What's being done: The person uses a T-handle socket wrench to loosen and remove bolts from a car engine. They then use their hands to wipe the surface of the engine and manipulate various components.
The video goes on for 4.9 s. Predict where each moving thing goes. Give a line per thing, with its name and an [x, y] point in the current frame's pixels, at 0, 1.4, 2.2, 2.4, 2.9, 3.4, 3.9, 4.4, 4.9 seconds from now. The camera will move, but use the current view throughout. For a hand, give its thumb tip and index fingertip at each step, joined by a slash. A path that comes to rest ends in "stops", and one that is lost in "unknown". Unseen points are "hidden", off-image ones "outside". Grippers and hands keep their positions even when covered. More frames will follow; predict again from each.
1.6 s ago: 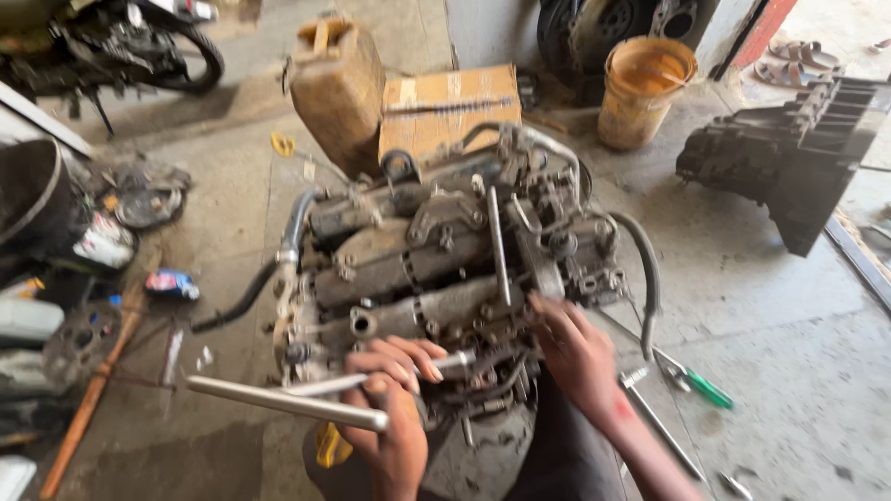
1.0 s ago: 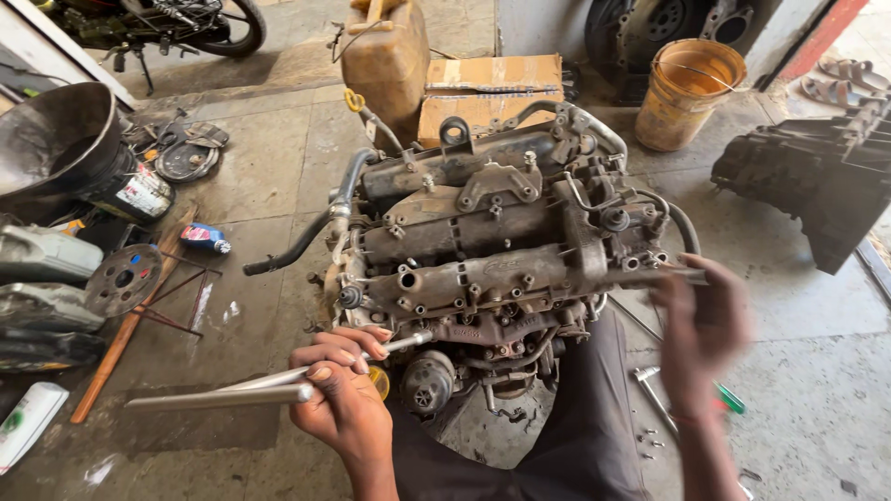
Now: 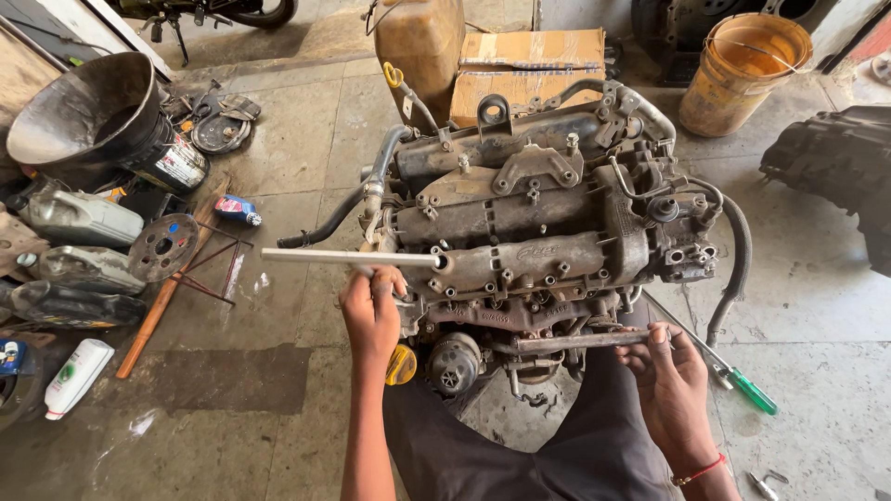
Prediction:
steel T-handle socket wrench: [365, 269] [358, 268] [356, 256] [349, 270] [344, 269] [363, 262] [349, 266] stops
short metal pipe: [592, 340] [549, 288] [502, 178] [501, 178] [431, 199] [409, 204] [404, 198] [413, 187] [406, 190]
left hand: [384, 269]/[392, 280] [378, 267]/[386, 282] [329, 261]/[363, 267] [326, 263]/[361, 270] [329, 255]/[345, 221] [406, 272]/[354, 259] [368, 247]/[321, 264] [361, 238]/[317, 272] [359, 234]/[318, 273]
right hand: [662, 333]/[650, 328] [642, 269]/[623, 266] [599, 142]/[580, 143] [587, 139]/[575, 143] [478, 158]/[478, 154] [403, 183]/[422, 174] [398, 193]/[411, 170] [401, 170]/[440, 159] [409, 163]/[415, 162]

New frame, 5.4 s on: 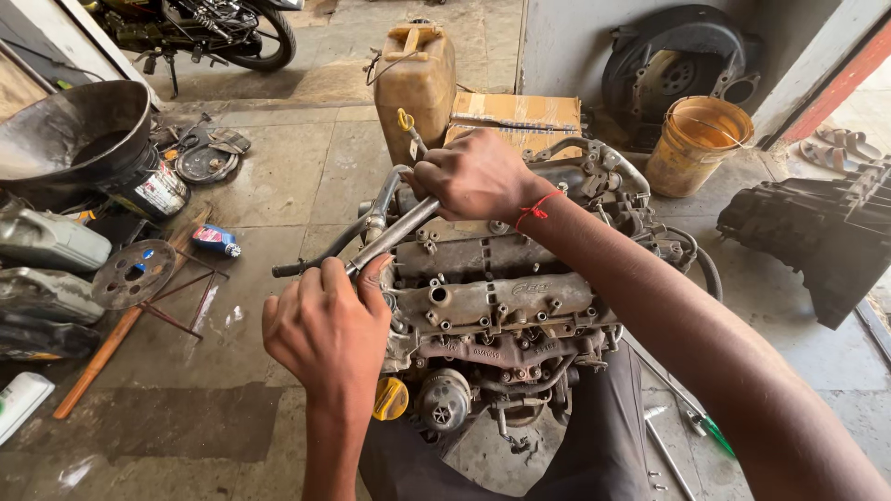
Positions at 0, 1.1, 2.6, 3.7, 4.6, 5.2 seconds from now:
short metal pipe: [416, 216] [427, 230] [371, 216] [584, 225] [579, 232] [567, 246]
left hand: [377, 251]/[341, 294] [385, 265]/[340, 272] [367, 275]/[347, 319] [358, 280]/[336, 290] [353, 286]/[331, 296] [379, 291]/[360, 261]
right hand: [414, 180]/[436, 180] [467, 179]/[410, 124] [335, 178]/[360, 171] [574, 250]/[592, 205] [565, 250]/[583, 228] [382, 253]/[378, 240]

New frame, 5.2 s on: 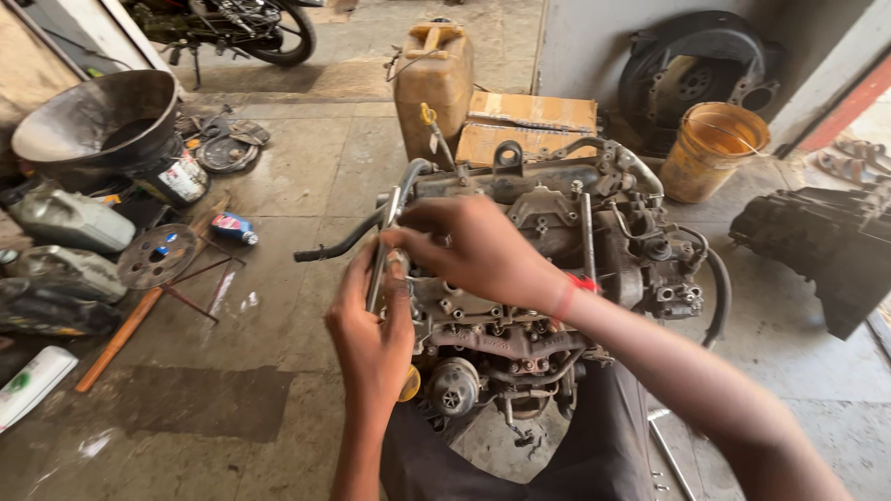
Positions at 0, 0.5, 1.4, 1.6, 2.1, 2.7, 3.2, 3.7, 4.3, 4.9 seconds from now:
steel T-handle socket wrench: [384, 264] [392, 284] [377, 260] [370, 271] [386, 233] [370, 261] [377, 249] [369, 256] [387, 235] [377, 268]
left hand: [395, 269]/[378, 241] [399, 266]/[405, 265] [391, 258]/[399, 270] [394, 257]/[401, 270] [422, 285]/[403, 269] [394, 262]/[401, 270] [417, 284]/[398, 263] [391, 259]/[400, 269] [423, 293]/[403, 265] [400, 266]/[407, 269]
right hand: [401, 231]/[397, 221] [347, 229]/[363, 187] [395, 295]/[412, 244] [355, 215]/[404, 233] [280, 346]/[373, 331] [359, 218]/[418, 234] [307, 380]/[375, 336] [341, 244]/[420, 249] [296, 391]/[359, 330] [335, 233]/[389, 232]

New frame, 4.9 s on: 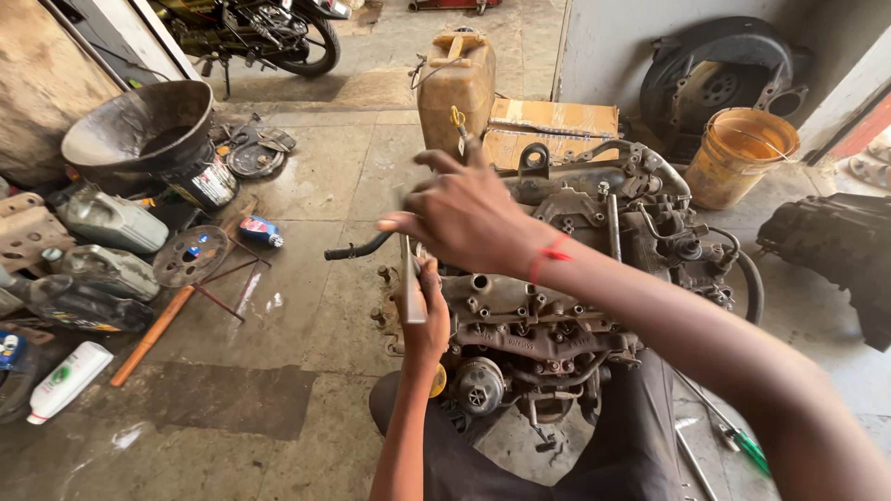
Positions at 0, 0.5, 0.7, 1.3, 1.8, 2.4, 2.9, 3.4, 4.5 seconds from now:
steel T-handle socket wrench: [414, 264] [407, 246] [413, 257] [432, 242] [420, 254] [419, 264] [415, 259] [435, 228] [423, 281]
left hand: [433, 265]/[439, 267] [390, 306]/[398, 273] [422, 261]/[431, 269] [435, 277]/[437, 272] [450, 266]/[444, 258] [433, 269]/[440, 270] [431, 262]/[439, 270] [441, 281]/[441, 284] [434, 277]/[439, 282]
right hand: [381, 228]/[428, 230] [396, 386]/[451, 326] [443, 303]/[462, 256] [312, 302]/[398, 284] [427, 361]/[461, 307] [436, 241]/[471, 225] [436, 236]/[482, 238] [311, 301]/[402, 296] [346, 217]/[407, 240]

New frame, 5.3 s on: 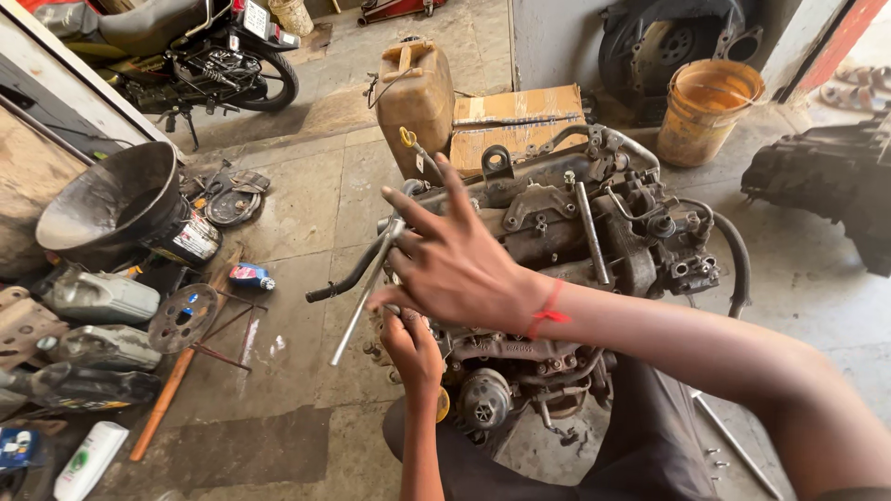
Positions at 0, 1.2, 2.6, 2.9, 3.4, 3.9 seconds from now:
left hand: [408, 305]/[416, 306] [418, 303]/[414, 307] [427, 303]/[414, 296] [423, 303]/[421, 300] [409, 298]/[418, 306] [415, 304]/[423, 309]
right hand: [372, 302]/[426, 263] [386, 336]/[424, 295] [408, 394]/[430, 329] [409, 364]/[425, 314] [439, 300]/[427, 278] [355, 250]/[333, 246]

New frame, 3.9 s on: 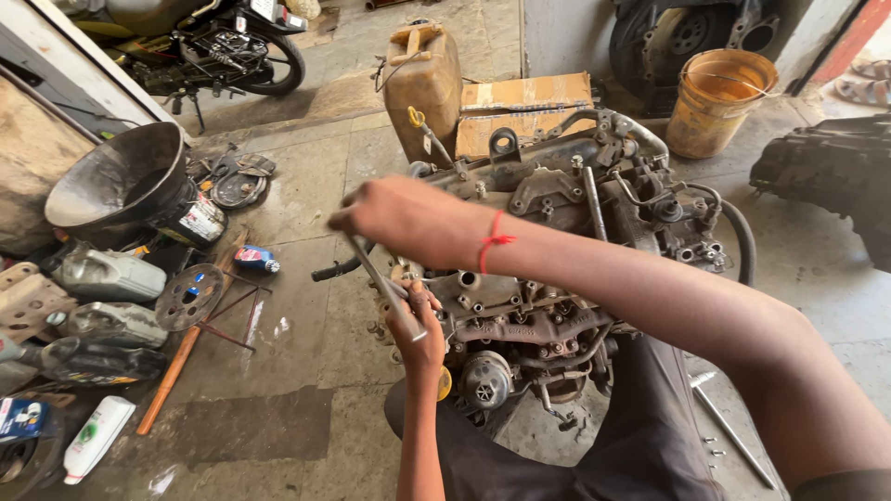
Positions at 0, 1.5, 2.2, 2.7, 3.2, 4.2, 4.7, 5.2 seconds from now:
steel T-handle socket wrench: [390, 288] [382, 255] [384, 282] [388, 278] [394, 255] [382, 287] [389, 243] [382, 291]
left hand: [417, 286]/[425, 292] [425, 308]/[427, 318] [412, 285]/[418, 287] [416, 281]/[422, 293] [423, 309]/[413, 314] [409, 290]/[413, 295] [417, 300]/[419, 306] [413, 286]/[415, 285]
right hand: [359, 229]/[338, 223] [341, 414]/[370, 339] [394, 282]/[410, 243] [423, 232]/[422, 214] [296, 350]/[319, 314] [401, 408]/[436, 336] [293, 379]/[335, 320] [354, 294]/[376, 239]

